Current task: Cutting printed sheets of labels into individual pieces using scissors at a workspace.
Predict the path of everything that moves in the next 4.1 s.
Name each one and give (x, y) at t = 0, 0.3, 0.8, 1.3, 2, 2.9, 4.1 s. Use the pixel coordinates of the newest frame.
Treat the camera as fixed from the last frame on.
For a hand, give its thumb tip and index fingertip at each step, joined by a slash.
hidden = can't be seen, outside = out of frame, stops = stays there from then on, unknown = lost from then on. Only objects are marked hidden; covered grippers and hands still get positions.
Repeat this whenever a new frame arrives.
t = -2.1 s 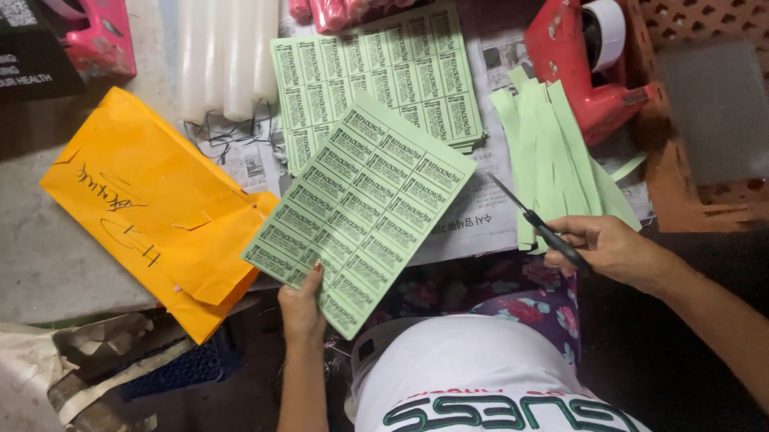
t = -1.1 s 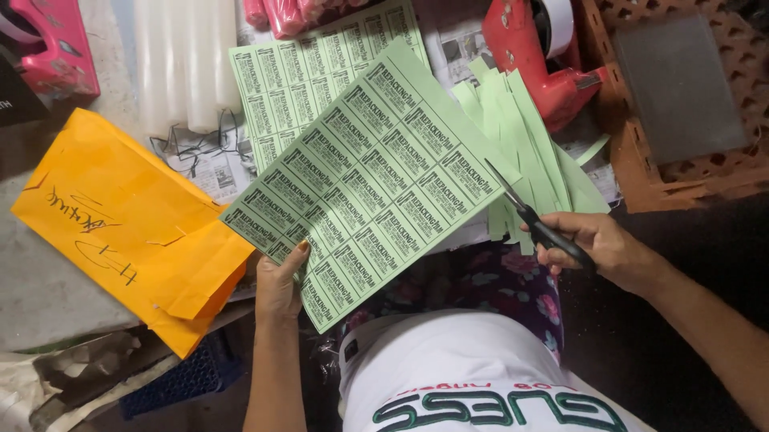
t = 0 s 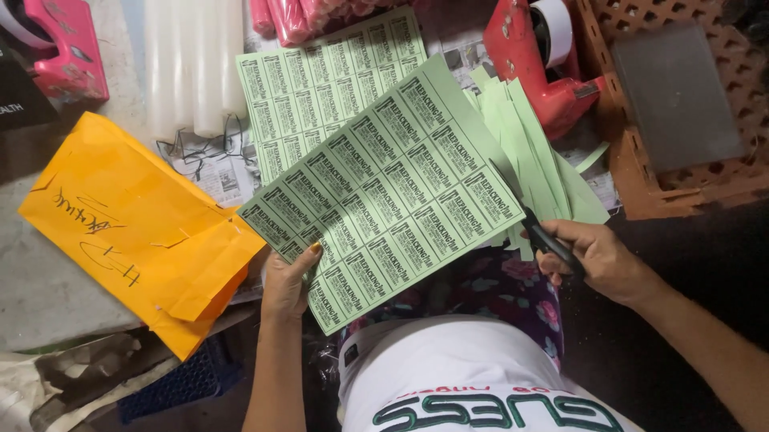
black-handled scissors: (532, 223) (542, 216) (543, 210) (546, 192) (537, 166) (527, 137) (404, 70)
green label sheet: (383, 196) (400, 200) (406, 203) (419, 202) (424, 203) (435, 210) (293, 135)
left hand: (316, 250)/(294, 240) (328, 249)/(320, 236) (333, 249)/(326, 230) (348, 249)/(344, 237) (355, 250)/(344, 244) (359, 243)/(353, 234) (253, 220)/(251, 207)
right hand: (541, 261)/(525, 239) (553, 248)/(528, 235) (559, 244)/(527, 227) (553, 220)/(538, 212) (542, 195)/(523, 191) (529, 158)/(529, 164) (370, 139)/(396, 83)

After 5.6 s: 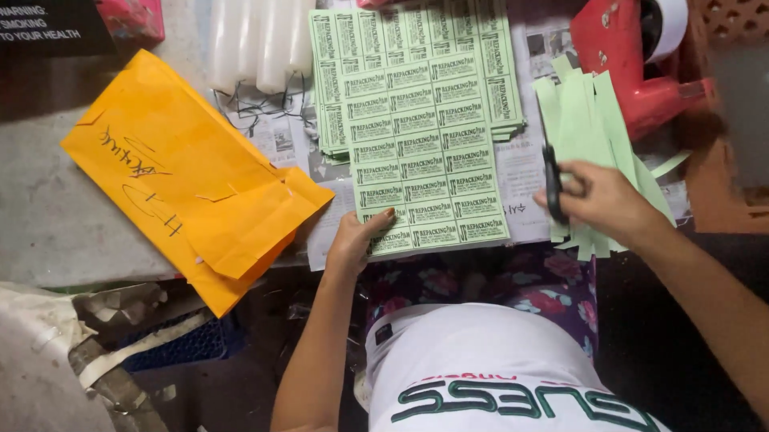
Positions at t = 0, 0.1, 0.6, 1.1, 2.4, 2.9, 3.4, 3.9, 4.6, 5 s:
black-handled scissors: (550, 166) (558, 196) (567, 249) (532, 261) (499, 227) (499, 232) (500, 231) (501, 219) (494, 201) (494, 205)
green label sheet: (423, 156) (423, 159) (424, 160) (408, 107) (416, 135) (420, 136) (430, 147) (437, 154) (441, 161) (441, 161)
left hand: (394, 213)/(359, 212) (390, 207)/(367, 214) (390, 200)/(384, 206) (387, 172)/(391, 171) (390, 183)/(389, 189) (393, 185)/(393, 190) (402, 192)/(403, 198) (409, 206)/(410, 211) (416, 213)/(417, 217) (416, 211)/(419, 215)
right hand: (540, 201)/(542, 173) (559, 235)/(548, 206) (580, 288)/(556, 260) (552, 301)/(526, 267) (513, 253)/(496, 244) (508, 263)/(497, 250) (502, 256)/(492, 247) (502, 234)/(494, 241) (497, 217)/(491, 230) (498, 221)/(496, 236)

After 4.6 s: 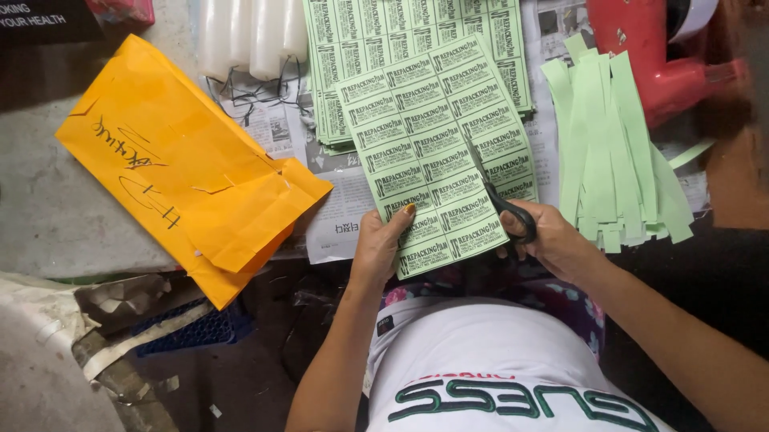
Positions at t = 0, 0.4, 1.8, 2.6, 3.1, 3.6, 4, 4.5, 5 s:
black-handled scissors: (495, 197) (495, 201) (485, 178) (478, 147) (474, 140) (473, 128) (467, 117) (461, 112) (503, 93)
green label sheet: (440, 154) (439, 153) (442, 165) (438, 176) (434, 173) (431, 176) (424, 180) (425, 192) (396, 156)
left hand: (414, 208)/(416, 212) (414, 206)/(418, 210) (418, 214)/(420, 219) (418, 220)/(422, 224) (414, 223)/(419, 227) (417, 229)/(421, 234) (417, 233)/(421, 240) (414, 233)/(417, 238) (398, 188)/(400, 187)
right hand: (497, 214)/(492, 227) (498, 218)/(497, 233) (486, 191)/(491, 209) (477, 155)/(481, 180) (474, 150)/(481, 174) (473, 138)/(478, 159) (472, 123)/(473, 149) (457, 118)/(467, 143) (502, 102)/(492, 111)

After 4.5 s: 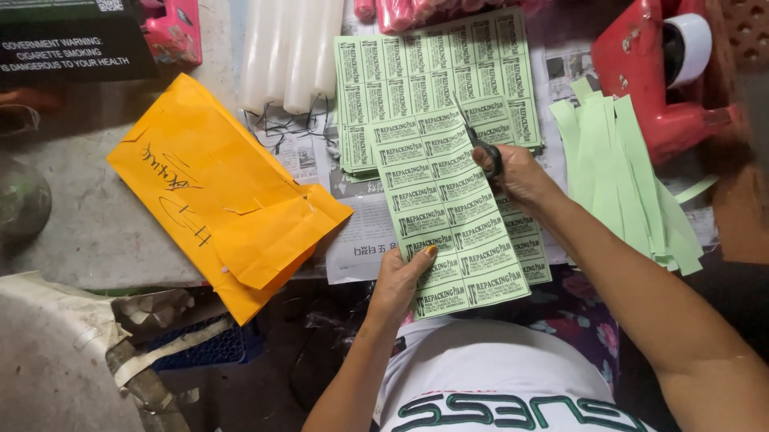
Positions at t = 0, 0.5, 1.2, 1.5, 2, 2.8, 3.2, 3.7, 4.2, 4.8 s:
black-handled scissors: (477, 142) (517, 126) (644, 183) (637, 191) (608, 232) (572, 237) (579, 238) (607, 236) (600, 256) (506, 250)
green label sheet: (447, 211) (414, 174) (416, 89) (430, 150) (412, 103) (437, 96) stops
single-column green label strip: (514, 216) (514, 216) (514, 216) (514, 216) (514, 216) (514, 216) (507, 200) (422, 118) (444, 54) (433, 84)
left hand: (431, 254)/(433, 258) (417, 210)/(418, 209) (445, 116)/(451, 112) (412, 191)/(403, 195) (351, 103)/(362, 92) (449, 183)/(444, 170) (481, 177)/(464, 158) (410, 102)/(430, 87) (419, 49)/(437, 43) (350, 254)/(349, 250)
right hand: (473, 147)/(482, 170) (515, 134)/(506, 141) (673, 213)/(610, 198) (653, 226)/(605, 207) (617, 267)/(581, 244) (570, 268)/(554, 252) (579, 273)/(559, 250) (607, 272)/(583, 249) (595, 284)/(578, 266) (511, 298)/(507, 261)

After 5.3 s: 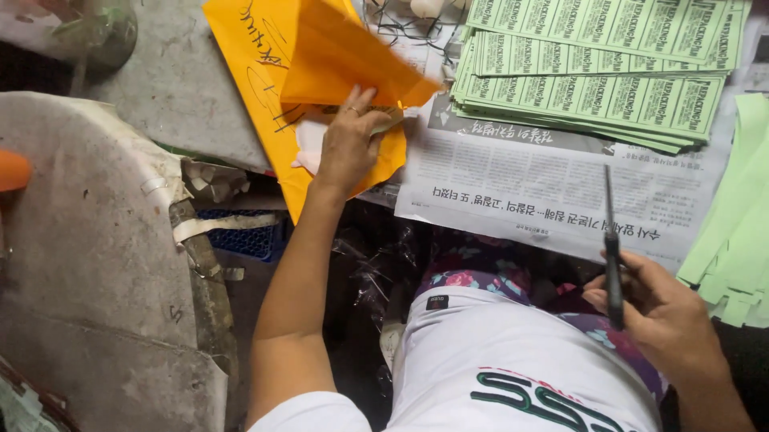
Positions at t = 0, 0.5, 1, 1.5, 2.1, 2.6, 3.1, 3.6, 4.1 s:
black-handled scissors: (612, 246) (630, 250) (624, 250) (617, 249) (613, 249) (613, 252) (621, 223) (680, 212) (717, 216)
green label sheet: (389, 119) (388, 123) (390, 123) (390, 123) (390, 123) (392, 123) (463, 191) (543, 196) (570, 211)
left hand: (375, 136)/(390, 117) (377, 135)/(369, 127) (373, 126)/(372, 126) (376, 135)/(370, 129) (368, 127)/(365, 131) (369, 139)/(374, 140) (566, 171)/(566, 170) (670, 171)/(662, 171) (422, 227)/(418, 235)
right hand: (595, 305)/(602, 254) (612, 303)/(622, 260) (603, 303)/(615, 260) (599, 303)/(608, 262) (594, 305)/(604, 261) (597, 302)/(602, 260) (584, 257)/(621, 226) (669, 254)/(696, 218) (678, 253)/(717, 224)

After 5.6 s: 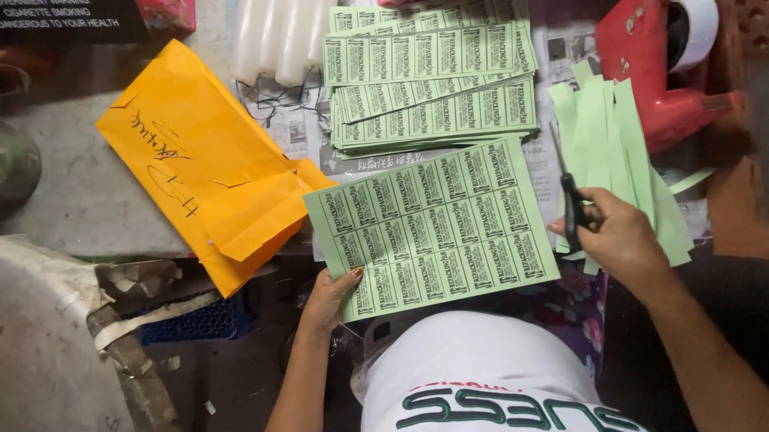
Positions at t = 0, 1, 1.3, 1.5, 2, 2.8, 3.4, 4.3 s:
black-handled scissors: (568, 190) (620, 248) (615, 241) (613, 241) (607, 246) (621, 242) (630, 230) (635, 213)
green label sheet: (433, 228) (446, 146) (447, 146) (446, 147) (442, 154) (465, 176) (481, 189) (482, 194)
left hand: (362, 272)/(359, 261) (374, 219)/(366, 206) (375, 218)/(368, 203) (375, 217)/(369, 211) (373, 222)/(367, 211) (388, 225)/(384, 218) (402, 229)/(398, 220) (404, 238)/(402, 230)
right hand: (554, 231)/(567, 197) (624, 287)/(602, 257) (618, 279)/(600, 248) (621, 283)/(599, 251) (610, 287)/(595, 258) (612, 266)/(601, 250) (624, 247)/(611, 243) (620, 230)/(619, 229)

